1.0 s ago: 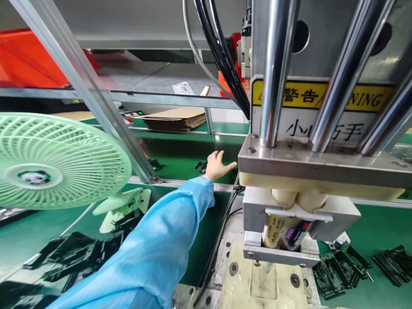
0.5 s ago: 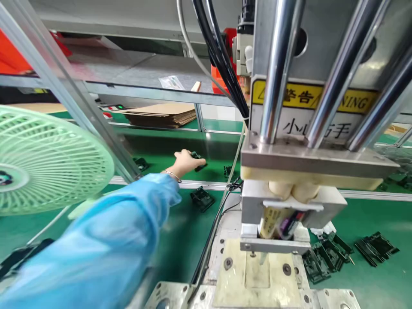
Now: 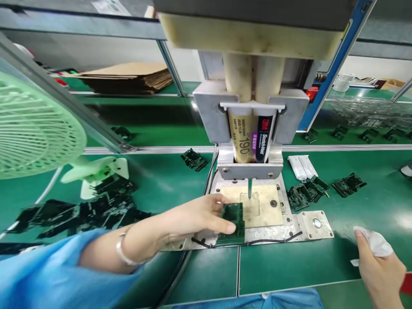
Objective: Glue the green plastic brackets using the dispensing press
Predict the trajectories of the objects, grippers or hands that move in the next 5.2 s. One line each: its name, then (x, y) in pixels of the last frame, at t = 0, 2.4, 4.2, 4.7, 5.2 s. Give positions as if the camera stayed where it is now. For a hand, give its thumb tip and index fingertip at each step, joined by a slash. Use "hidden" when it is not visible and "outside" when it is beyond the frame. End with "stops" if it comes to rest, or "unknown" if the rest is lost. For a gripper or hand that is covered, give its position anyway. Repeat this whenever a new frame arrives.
green plastic bracket: (231, 222) (252, 203) stops
white wiping cloth: (373, 244) hidden (340, 225) stops
left hand: (236, 228)/(235, 207) (178, 226)/(183, 216) (179, 220)/(180, 213) unknown

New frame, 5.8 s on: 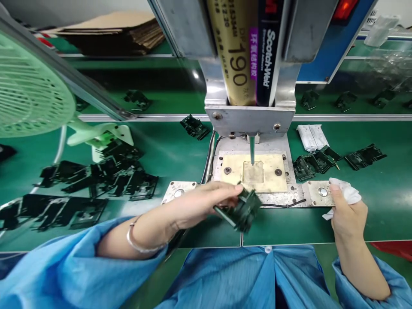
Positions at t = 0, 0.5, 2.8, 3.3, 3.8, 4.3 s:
green plastic bracket: (240, 209) outside (213, 100) stops
green plastic bracket: (195, 127) (195, 127) (195, 127) (193, 136) (220, 151) (252, 169)
white wiping cloth: (345, 194) outside hidden (347, 216) stops
left hand: (247, 189)/(243, 200) (253, 287)/(264, 298) unknown

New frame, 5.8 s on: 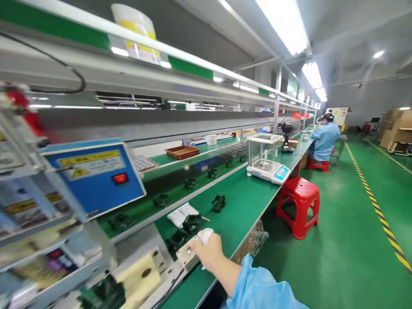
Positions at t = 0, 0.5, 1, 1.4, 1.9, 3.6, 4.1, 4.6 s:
green plastic bracket: (102, 294) (102, 294) (102, 294) (102, 294) (102, 294) outside outside outside
white wiping cloth: (205, 236) (206, 238) (215, 235) (215, 234) (213, 235) (219, 239) (223, 260) outside
right hand: (192, 245)/(196, 245) (189, 249)/(194, 246) (199, 245)/(208, 237) (200, 241)/(210, 233) (196, 241)/(205, 236) (205, 248)/(216, 241) (208, 277)/(216, 264) outside

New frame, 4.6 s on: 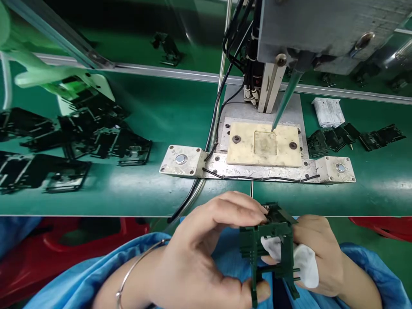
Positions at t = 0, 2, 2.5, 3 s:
green plastic bracket: (167, 48) hidden hidden (221, 178)
white wiping cloth: (297, 260) (353, 179) (353, 177) (354, 194)
right hand: (280, 257)/(288, 264) (348, 171)/(337, 172) (344, 170)/(337, 167) (342, 183)/(340, 182)

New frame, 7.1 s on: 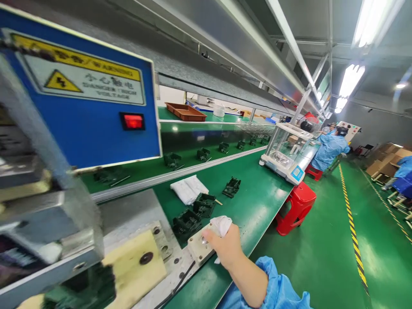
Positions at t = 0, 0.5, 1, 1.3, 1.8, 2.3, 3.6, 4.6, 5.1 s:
green plastic bracket: (82, 290) (82, 290) (82, 290) (82, 290) (72, 308) hidden hidden outside outside
white wiping cloth: (221, 227) (232, 227) (232, 227) (233, 229) (231, 228) (237, 232) outside hidden hidden
right hand: (203, 232)/(209, 226) (214, 234)/(223, 225) (214, 235)/(224, 225) (214, 235)/(224, 226) (213, 235)/(223, 226) (222, 238)/(230, 232) outside unknown

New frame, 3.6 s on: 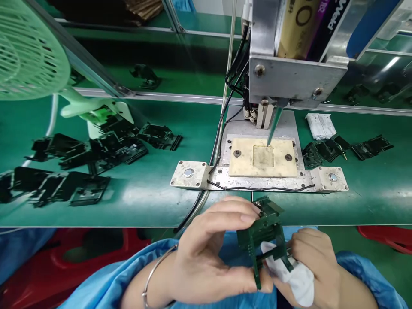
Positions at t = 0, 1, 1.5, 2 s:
green plastic bracket: (265, 240) (220, 96) (212, 71) (212, 71)
green plastic bracket: (160, 136) (160, 136) (160, 136) (185, 133)
white wiping cloth: (294, 276) hidden hidden (351, 197)

